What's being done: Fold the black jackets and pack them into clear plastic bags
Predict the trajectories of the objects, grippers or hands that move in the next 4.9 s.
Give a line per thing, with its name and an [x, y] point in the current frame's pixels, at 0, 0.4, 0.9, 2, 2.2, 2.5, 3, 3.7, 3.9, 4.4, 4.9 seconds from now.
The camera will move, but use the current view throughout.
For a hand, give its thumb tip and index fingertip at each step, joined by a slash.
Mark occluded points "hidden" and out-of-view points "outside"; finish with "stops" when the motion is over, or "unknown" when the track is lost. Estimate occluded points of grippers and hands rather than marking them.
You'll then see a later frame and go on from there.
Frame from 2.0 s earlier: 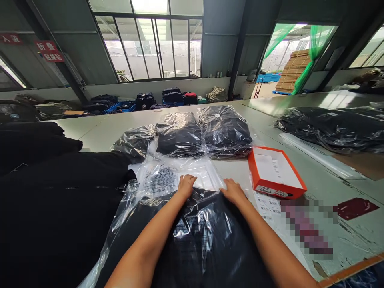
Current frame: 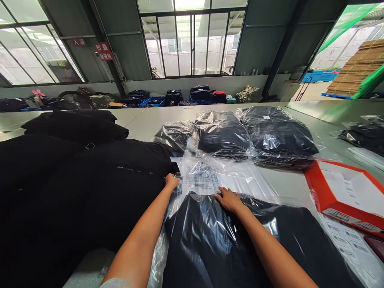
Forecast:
black jacket in clear plastic bag: [233, 244] [234, 243] [233, 242] [235, 241] [235, 243] [233, 251] [237, 254] [247, 250] [243, 243] [235, 239] [237, 243]
left hand: [179, 180]/[176, 175] [175, 181]/[177, 178] [174, 181]/[174, 180] [192, 190]/[191, 181] [191, 195]/[187, 187] [191, 196]/[188, 188] [204, 195]/[199, 187] [232, 202]/[227, 196] [203, 185]/[203, 185] [187, 188]/[187, 188] [198, 199]/[196, 196]
right hand: [215, 194]/[219, 187] [215, 194]/[216, 191] [210, 191]/[213, 179] [194, 193]/[197, 188] [198, 196]/[208, 192] [216, 197]/[229, 192] [247, 201]/[253, 194] [287, 204]/[293, 203] [260, 194]/[256, 192] [255, 196]/[252, 196] [271, 208]/[265, 204]

